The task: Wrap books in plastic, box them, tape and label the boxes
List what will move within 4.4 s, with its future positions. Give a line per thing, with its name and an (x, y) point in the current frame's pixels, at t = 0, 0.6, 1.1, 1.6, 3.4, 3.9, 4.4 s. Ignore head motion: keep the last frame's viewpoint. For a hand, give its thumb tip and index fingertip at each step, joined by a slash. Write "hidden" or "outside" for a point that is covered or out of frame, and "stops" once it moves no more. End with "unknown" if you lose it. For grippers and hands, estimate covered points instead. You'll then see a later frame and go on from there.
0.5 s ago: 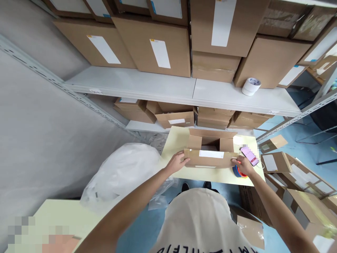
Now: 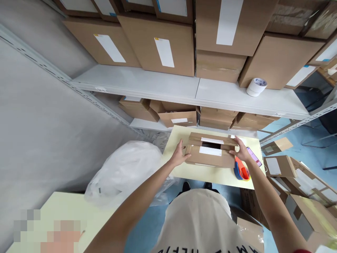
brown cardboard box with white labels: (212, 150) (212, 149) (211, 150) (205, 154) (202, 156) (204, 155) (201, 155)
orange and blue tape dispenser: (241, 170) (241, 170) (240, 165) (230, 146) (222, 152) (219, 153) (219, 154)
left hand: (190, 154)/(181, 138) (207, 165)/(208, 142) (207, 166)/(206, 143) (200, 171)/(202, 148) unknown
right hand: (228, 150)/(234, 135) (236, 154)/(238, 146) (238, 170)/(241, 164) (239, 140)/(241, 149) (224, 147)/(227, 153) stops

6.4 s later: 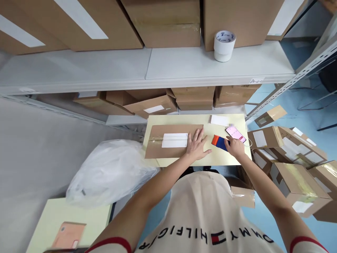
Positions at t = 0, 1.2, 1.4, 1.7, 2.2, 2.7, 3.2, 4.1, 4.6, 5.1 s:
brown cardboard box with white labels: (174, 141) (171, 138) (167, 140) (168, 142) (170, 136) (184, 131) (198, 135) (202, 139) (196, 136) (197, 125)
orange and blue tape dispenser: (221, 143) (220, 150) (220, 150) (220, 150) (217, 146) (220, 145) (223, 142) (200, 167) (196, 162) (194, 167)
left hand: (212, 150)/(208, 136) (142, 146)/(155, 141) (142, 143)/(151, 135) (153, 132)/(155, 133) (164, 130)/(160, 119) (200, 133)/(201, 122) (221, 135)/(218, 135) (197, 135)/(197, 135) (184, 148)/(191, 143) (197, 115)/(194, 110)
right hand: (226, 140)/(227, 139) (193, 149)/(197, 131) unknown

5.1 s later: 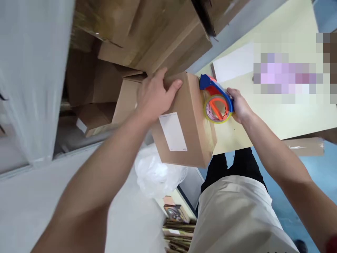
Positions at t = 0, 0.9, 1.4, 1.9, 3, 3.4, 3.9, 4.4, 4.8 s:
brown cardboard box with white labels: (183, 121) (167, 137) (158, 124) (155, 125) (170, 124) (170, 124) (164, 127) (163, 134) (163, 130)
orange and blue tape dispenser: (220, 163) (221, 170) (213, 115) (218, 130) (202, 105) (234, 163) (218, 126) (201, 113) (229, 157)
left hand: (180, 85)/(172, 71) (202, 113)/(206, 92) (182, 122)/(160, 86) (197, 136)/(190, 98) (198, 138)/(189, 105) (199, 138)/(189, 104) (182, 128)/(150, 98) (191, 122)/(182, 101) (192, 122)/(183, 100)

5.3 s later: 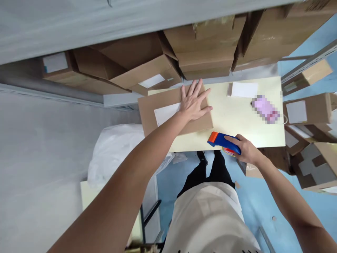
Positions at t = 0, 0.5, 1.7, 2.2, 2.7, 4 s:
brown cardboard box with white labels: (175, 112) (172, 115) (172, 115) (172, 115) (172, 115) (194, 119)
orange and blue tape dispenser: (225, 143) (232, 126) (184, 88) outside outside outside
left hand: (211, 109)/(209, 90) (192, 118)/(191, 111) (169, 106)/(171, 88) outside outside (163, 116)/(154, 125)
right hand: (228, 152)/(221, 139) (249, 138)/(242, 115) (210, 110)/(215, 89) outside unknown

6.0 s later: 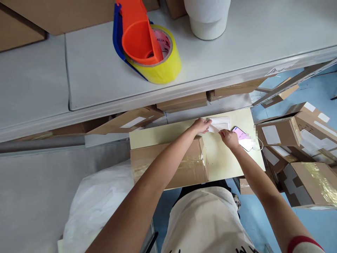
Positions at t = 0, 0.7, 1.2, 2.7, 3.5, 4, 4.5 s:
white adhesive label: (217, 126) (219, 126) (217, 127) (192, 118) (156, 203) outside outside
left hand: (215, 120)/(212, 126) (216, 128)/(214, 119) (212, 126)/(207, 130) (191, 108)/(194, 111) (145, 232)/(150, 205) outside outside
right hand: (220, 132)/(220, 134) (224, 131)/(222, 133) (205, 137)/(198, 137) (217, 123)/(218, 108) (153, 222)/(147, 211) outside/(122, 250) outside

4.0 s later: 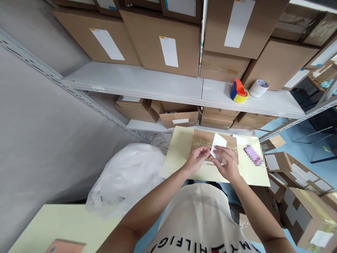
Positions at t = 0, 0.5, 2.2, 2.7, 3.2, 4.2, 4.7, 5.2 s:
white adhesive label: (219, 145) (196, 152) (217, 125) (206, 131) (211, 145) (215, 146) stops
left hand: (213, 152)/(210, 154) (209, 157)/(209, 161) unknown
right hand: (212, 158)/(211, 153) (209, 159)/(205, 160) (221, 130)/(221, 135) (210, 135)/(209, 140) (219, 148)/(218, 148) (222, 146)/(221, 147) (222, 149)/(221, 146) (215, 162)/(216, 149)

